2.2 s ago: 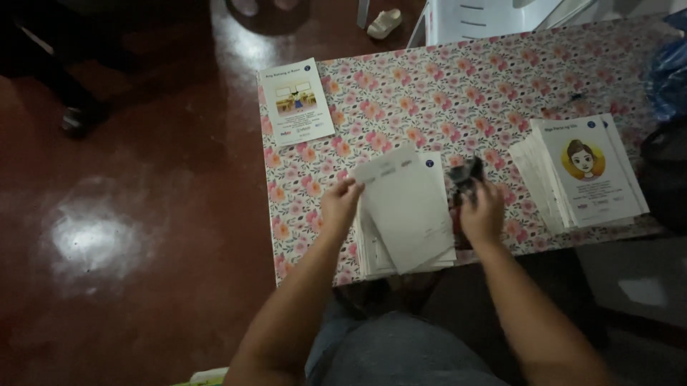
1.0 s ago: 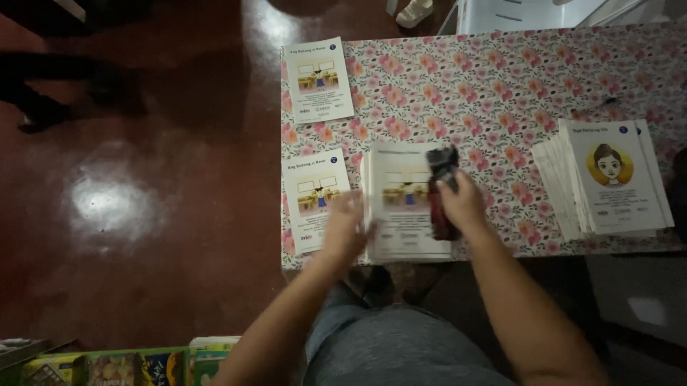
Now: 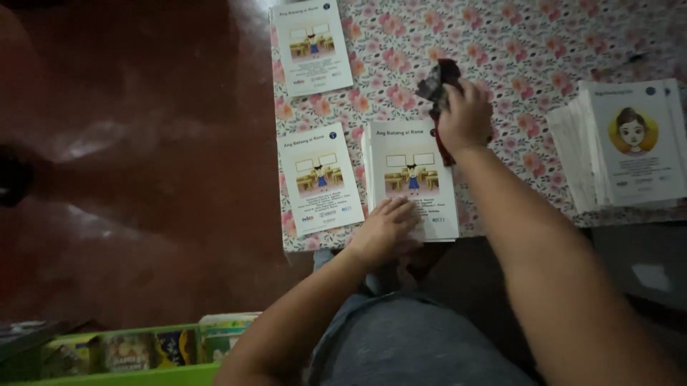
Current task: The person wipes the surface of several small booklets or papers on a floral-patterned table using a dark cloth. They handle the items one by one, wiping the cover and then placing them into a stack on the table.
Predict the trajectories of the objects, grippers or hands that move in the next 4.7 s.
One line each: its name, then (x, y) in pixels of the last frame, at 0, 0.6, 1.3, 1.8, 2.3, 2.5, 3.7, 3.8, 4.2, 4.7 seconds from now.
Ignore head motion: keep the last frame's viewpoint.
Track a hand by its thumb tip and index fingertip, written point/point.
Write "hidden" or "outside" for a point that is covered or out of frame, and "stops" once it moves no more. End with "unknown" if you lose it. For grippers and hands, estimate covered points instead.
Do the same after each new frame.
dark red and black cloth: (441, 99) (456, 158) (417, 222) (493, 207) (588, 149) (498, 132) (457, 135) (479, 139) (498, 152) (455, 164)
white booklet with classroom picture: (413, 179) (413, 179) (413, 179) (413, 179) (470, 168) (425, 182) (416, 185) (422, 186) (317, 134) (325, 190)
left hand: (419, 245)/(419, 222) (444, 130)/(430, 127) (421, 159)/(426, 134) (422, 259)/(422, 242) (380, 180)/(378, 163) (360, 204)/(354, 198) (378, 207)/(372, 201) (375, 210)/(370, 203) (284, 190)/(286, 181) (331, 236)/(336, 228)
right hand: (447, 110)/(445, 86) (413, 158)/(415, 162) (423, 243)/(410, 235) (513, 235)/(493, 210) (569, 176)/(597, 150) (486, 161)/(494, 133) (462, 146)/(465, 125) (482, 144)/(487, 129) (494, 155)/(508, 139) (458, 163)/(460, 140)

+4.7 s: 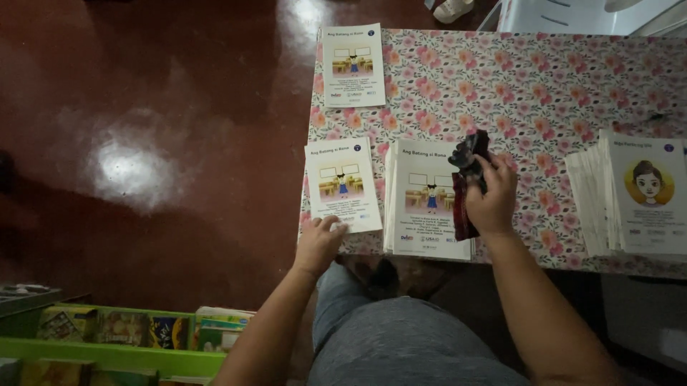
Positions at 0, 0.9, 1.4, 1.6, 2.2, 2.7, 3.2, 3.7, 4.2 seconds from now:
dark red and black cloth: (468, 178) (417, 154) (427, 159) (411, 202) (473, 204) (453, 168) (543, 174) (513, 168) (380, 162)
white booklet with classroom picture: (342, 187) (354, 175) stops
white booklet with classroom picture: (432, 198) (432, 198) (432, 198) (432, 198) (432, 198) (432, 198) (466, 188) (433, 180) (435, 180)
left hand: (341, 234)/(347, 227) (423, 259)/(431, 240) (417, 173)/(421, 158) (447, 159)/(446, 148) (424, 170)/(433, 166) (418, 247)/(420, 232) (444, 239)/(449, 229) (381, 200)/(376, 193) (382, 201)/(379, 190)
right hand: (470, 177)/(474, 156) (425, 159)/(418, 141) (433, 167)/(428, 143) (409, 185)/(405, 183) (489, 228)/(478, 200) (466, 180)/(459, 155) (543, 177)/(552, 169) (510, 168)/(522, 150) (391, 176)/(384, 155)

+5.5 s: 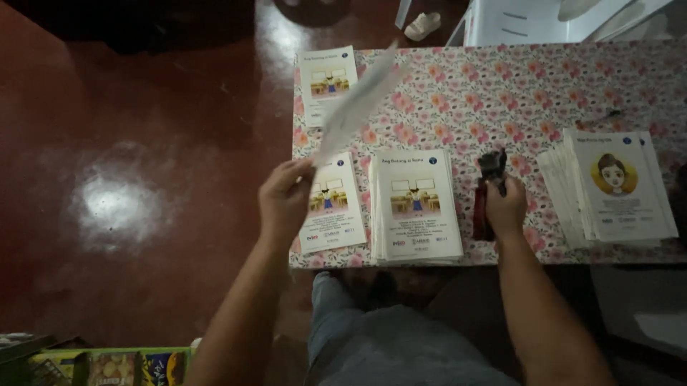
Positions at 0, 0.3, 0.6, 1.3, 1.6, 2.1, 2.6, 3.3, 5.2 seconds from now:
dark red and black cloth: (488, 188) (482, 182) (472, 180) (428, 155) (360, 176) (392, 201) (509, 194) (368, 192) (418, 186)
white booklet with classroom picture: (355, 105) (326, 185) (327, 202) (328, 199) (328, 199) (328, 199) (328, 199) (328, 199) hidden
white booklet with classroom picture: (419, 204) (419, 204) (419, 204) (419, 204) (419, 204) (419, 204) (458, 185) (418, 193) (322, 199)
left hand: (310, 174)/(312, 161) (302, 228)/(312, 217) (316, 252)/(324, 244) (398, 265)/(407, 250) (401, 262)/(402, 254) (404, 259)/(398, 249) (412, 230)/(419, 219) (366, 213)/(370, 214) (365, 230)/(353, 217)
right hand: (486, 183)/(495, 186) (478, 179)/(489, 174) (470, 174)/(480, 168) (428, 157)/(431, 142) (368, 187)/(360, 168) (403, 223)/(395, 197) (503, 203)/(518, 193) (381, 208)/(372, 184) (424, 192)/(420, 168)

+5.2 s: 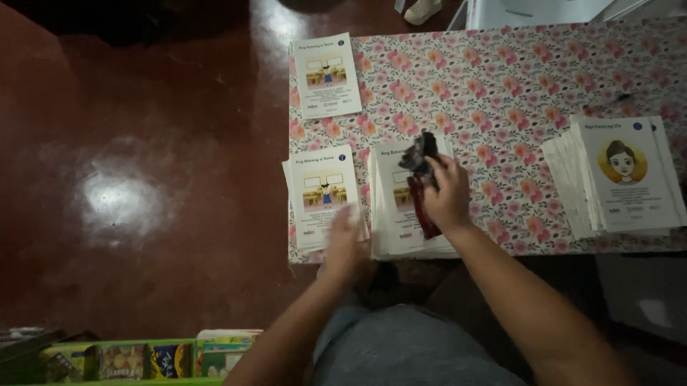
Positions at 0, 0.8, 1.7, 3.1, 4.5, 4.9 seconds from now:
dark red and black cloth: (421, 177) (387, 179) (413, 169) (394, 180) (464, 138) (534, 148)
white booklet with classroom picture: (415, 196) (415, 196) (415, 196) (415, 196) (415, 196) (437, 172)
left hand: (367, 223)/(354, 209) (402, 238)/(381, 197) (402, 234)/(389, 195) (385, 183)/(367, 163) (429, 260)/(429, 233) (398, 206)/(405, 210)
right hand: (426, 184)/(423, 159) (399, 196)/(392, 173) (425, 182)/(422, 157) (405, 189)/(392, 169) (470, 146)/(470, 127) (529, 149)/(540, 145)

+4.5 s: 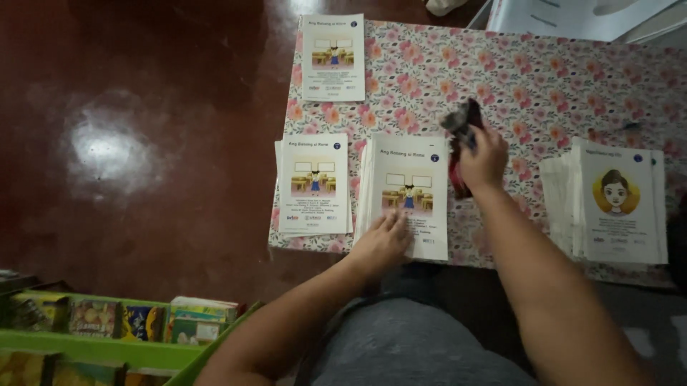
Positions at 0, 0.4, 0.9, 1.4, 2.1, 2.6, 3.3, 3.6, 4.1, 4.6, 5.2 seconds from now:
dark red and black cloth: (460, 139) (529, 158) (372, 174) (425, 128) (398, 173) (374, 181) (413, 130) (375, 200) (456, 194) (532, 165) (414, 168)
white booklet with classroom picture: (409, 197) (426, 173) (402, 177) (390, 178) (316, 177) (314, 182) stops
white booklet with classroom picture: hidden (405, 222) (405, 222) (405, 222) (405, 222) (405, 222) (405, 222) (405, 222) (405, 222) (440, 207) (401, 202)
left hand: (409, 259)/(413, 232) (383, 202)/(389, 207) (358, 206)/(350, 195) (354, 205)/(350, 199) (310, 214)/(322, 208) (389, 247)/(392, 244) (391, 246)/(393, 240) (379, 243)/(378, 241) (405, 251)/(410, 223) (380, 212)/(382, 196) (356, 217)/(350, 206)
right hand: (465, 148)/(469, 130) (523, 159)/(535, 156) (378, 188)/(380, 171) (426, 139)/(431, 123) (402, 184)/(400, 163) (389, 194)/(381, 174) (418, 147)/(416, 130) (392, 220)/(379, 202) (455, 203)/(457, 187) (532, 166)/(540, 153) (410, 186)/(411, 170)

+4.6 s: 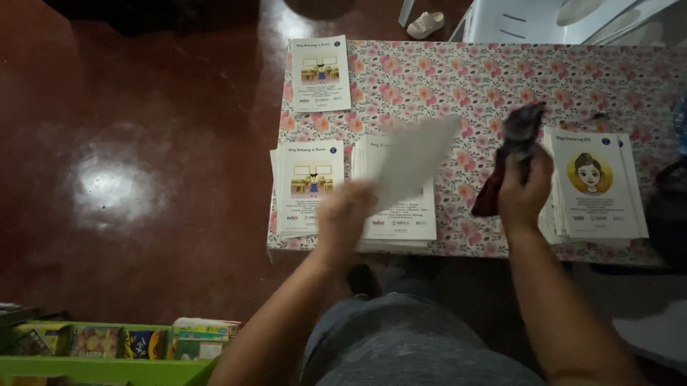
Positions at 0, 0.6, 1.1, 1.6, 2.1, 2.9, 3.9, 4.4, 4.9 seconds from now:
dark red and black cloth: (511, 153) (404, 166) (381, 149) (355, 192) (348, 173) (362, 176) (447, 168) (440, 167) (362, 176)
white booklet with classroom picture: (410, 163) (389, 189) (392, 186) (402, 193) (403, 191) (393, 182) (306, 182) stops
left hand: (372, 205)/(374, 190) (352, 216)/(346, 207) (354, 217)/(351, 210) (356, 203)/(353, 199) (356, 206)/(353, 197) (344, 205)/(342, 196) (307, 230)/(313, 215) (369, 214)/(356, 194) (389, 244)/(391, 235)
right hand: (511, 154)/(517, 142) (401, 183)/(402, 168) (386, 165)/(382, 146) (377, 202)/(358, 188) (355, 170)/(358, 171) (380, 188)/(372, 177) (444, 161)/(454, 163) (435, 159)/(440, 157) (379, 190)/(369, 174)

